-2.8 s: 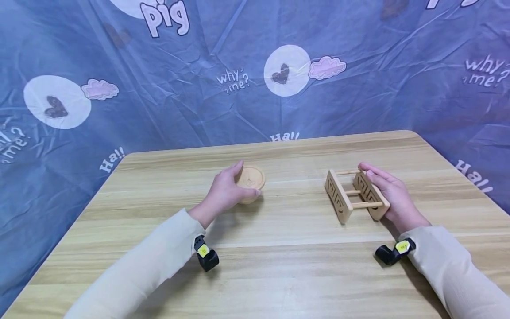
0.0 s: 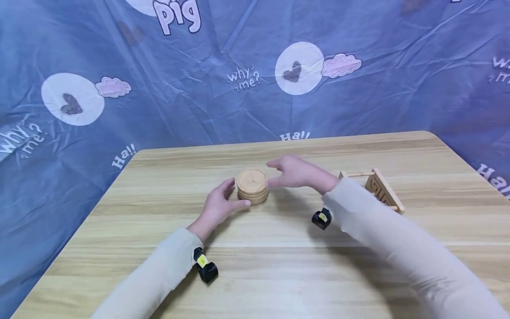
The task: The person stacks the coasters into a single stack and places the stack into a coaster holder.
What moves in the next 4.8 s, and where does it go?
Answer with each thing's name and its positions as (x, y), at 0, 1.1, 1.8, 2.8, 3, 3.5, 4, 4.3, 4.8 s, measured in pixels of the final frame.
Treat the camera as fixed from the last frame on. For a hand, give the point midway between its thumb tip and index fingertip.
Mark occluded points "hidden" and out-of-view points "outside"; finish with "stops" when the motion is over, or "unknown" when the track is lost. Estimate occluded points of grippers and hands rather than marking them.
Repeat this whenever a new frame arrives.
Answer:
stack of round wooden coasters: (253, 186) (250, 185) (252, 184) (257, 184) (260, 184) stops
left hand: (246, 190) (258, 189) (260, 190) (256, 186) (257, 184) (261, 179) stops
right hand: (271, 174) (258, 190) (262, 191) (268, 184) (270, 184) (276, 185) stops

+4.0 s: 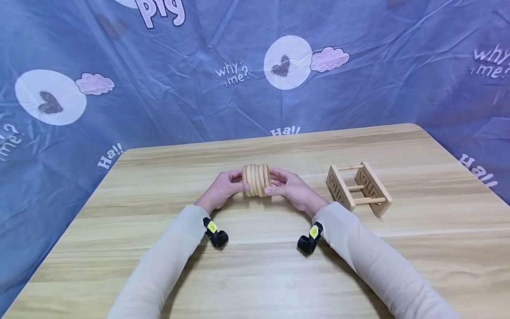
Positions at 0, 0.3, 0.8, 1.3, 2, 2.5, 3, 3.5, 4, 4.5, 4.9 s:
stack of round wooden coasters: (256, 180) (255, 182) (254, 179) (261, 178) (300, 172) (326, 168) (348, 167) (361, 165) (368, 167) stops
left hand: (255, 179) (254, 180) (252, 179) (259, 176) (295, 170) (320, 165) (344, 166) (357, 164) (368, 166) (368, 168) (371, 170)
right hand: (270, 181) (269, 182) (269, 180) (277, 178) (317, 173) (343, 169) (366, 166) (379, 166) (384, 167) stops

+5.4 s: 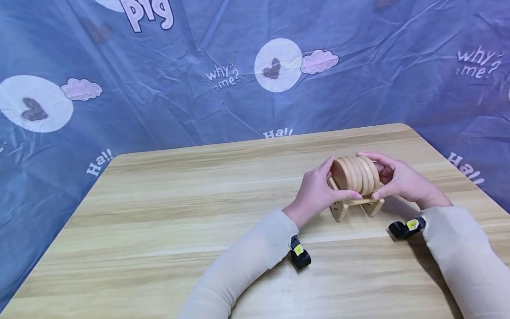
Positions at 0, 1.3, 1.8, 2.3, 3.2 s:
right hand: (373, 176) (366, 178) stops

